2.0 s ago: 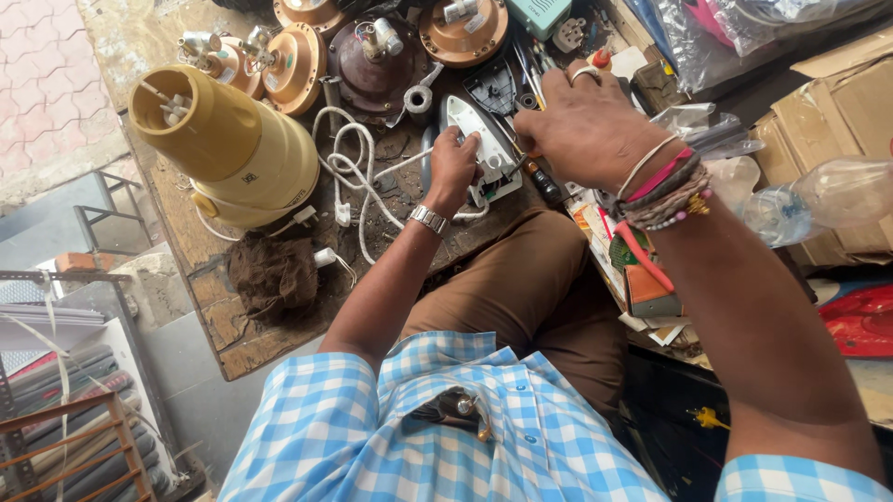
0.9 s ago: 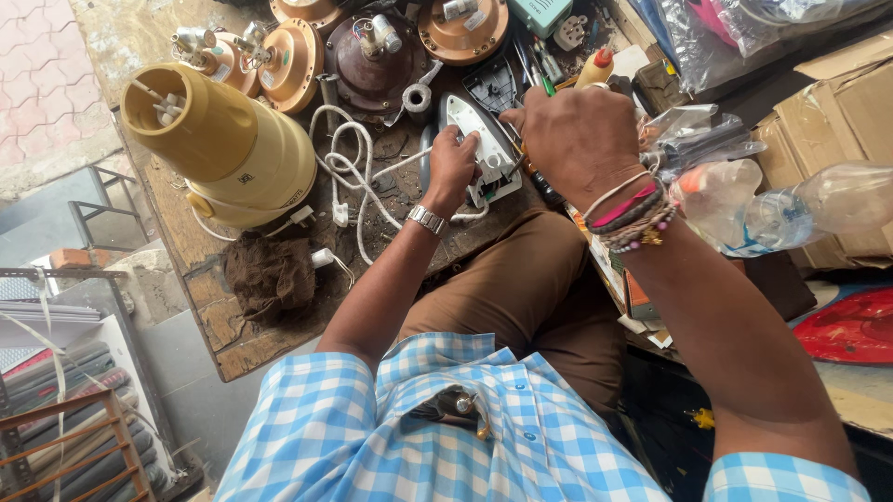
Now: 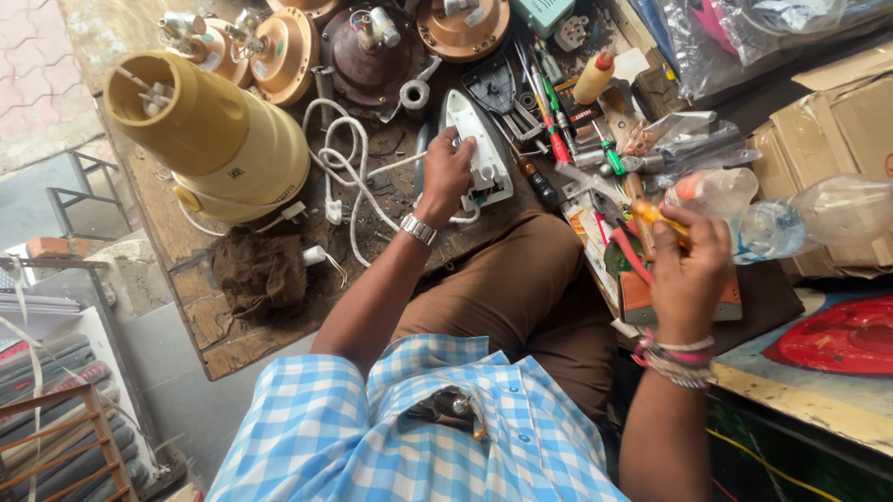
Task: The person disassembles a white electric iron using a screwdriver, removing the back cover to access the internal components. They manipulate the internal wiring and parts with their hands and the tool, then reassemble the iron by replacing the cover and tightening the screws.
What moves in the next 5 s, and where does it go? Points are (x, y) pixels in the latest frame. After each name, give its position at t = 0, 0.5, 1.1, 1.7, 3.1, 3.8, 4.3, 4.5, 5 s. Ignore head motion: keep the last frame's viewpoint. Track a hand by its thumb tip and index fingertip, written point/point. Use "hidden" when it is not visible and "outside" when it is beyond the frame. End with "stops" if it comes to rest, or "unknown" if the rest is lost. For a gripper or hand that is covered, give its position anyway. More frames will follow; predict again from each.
orange-handled screwdriver: (639, 211) (580, 142) stops
left hand: (473, 138)/(468, 128) (474, 145)/(462, 130) (471, 143)/(472, 138) (471, 136)/(465, 123) (469, 133)/(457, 121) (497, 191)/(503, 184) (499, 188)/(498, 185) (500, 184)/(499, 182) (497, 181)/(496, 178)
right hand: (658, 221)/(665, 213) (578, 172)/(572, 156) (507, 190)/(509, 170) (514, 191)/(506, 164) (509, 186)/(516, 180) (512, 186)/(512, 179) (514, 189)/(511, 178) stops

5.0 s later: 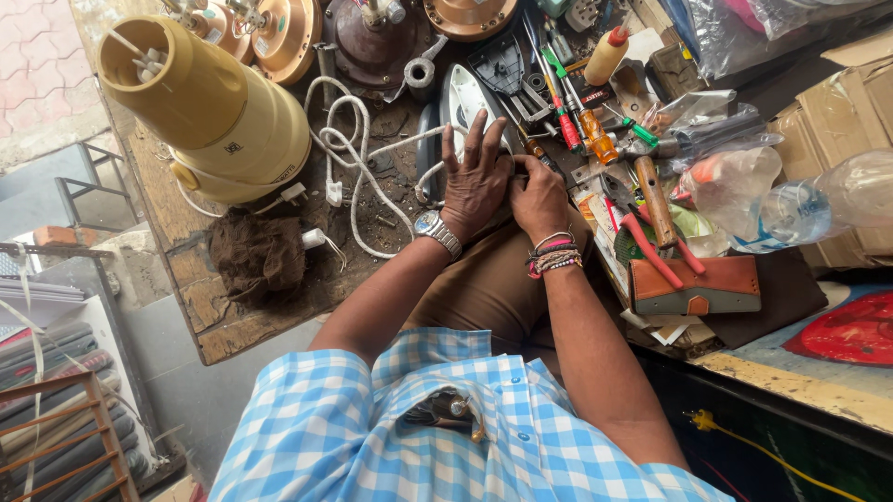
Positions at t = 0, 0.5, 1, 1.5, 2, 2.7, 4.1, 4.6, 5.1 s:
orange-handled screwdriver: (590, 125) (590, 125) (590, 125) (590, 125) (590, 110) (633, 75) (531, 108) (534, 113) (537, 118)
left hand: (504, 165)/(502, 162) (502, 166)/(504, 160) (502, 171)/(506, 166) (502, 164)/(503, 158) (506, 160)/(504, 157) (503, 161)/(506, 156) (501, 162)/(505, 123) stops
right hand: (515, 178)/(515, 159) (518, 177)/(517, 158) (518, 178)/(518, 159) (517, 179)/(520, 159) (586, 148)/(595, 117) (656, 88)/(688, 46) (513, 113)/(554, 92) (519, 124)/(508, 116) (528, 126)/(536, 78)

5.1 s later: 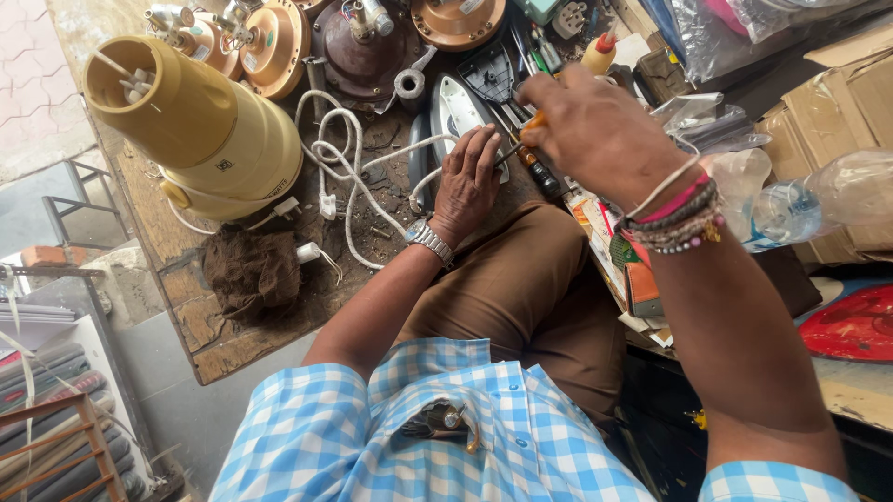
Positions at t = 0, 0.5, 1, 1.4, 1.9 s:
orange-handled screwdriver: (530, 128) (651, 136) (633, 139) stops
left hand: (493, 174)/(497, 135) (491, 175)/(500, 139) (496, 178)/(499, 178) (494, 171)/(494, 164) (496, 170)/(499, 167)
right hand: (521, 136)/(529, 89) (679, 140)/(692, 132) (565, 150)/(570, 138) (526, 169)/(528, 156) (518, 174)/(520, 162)

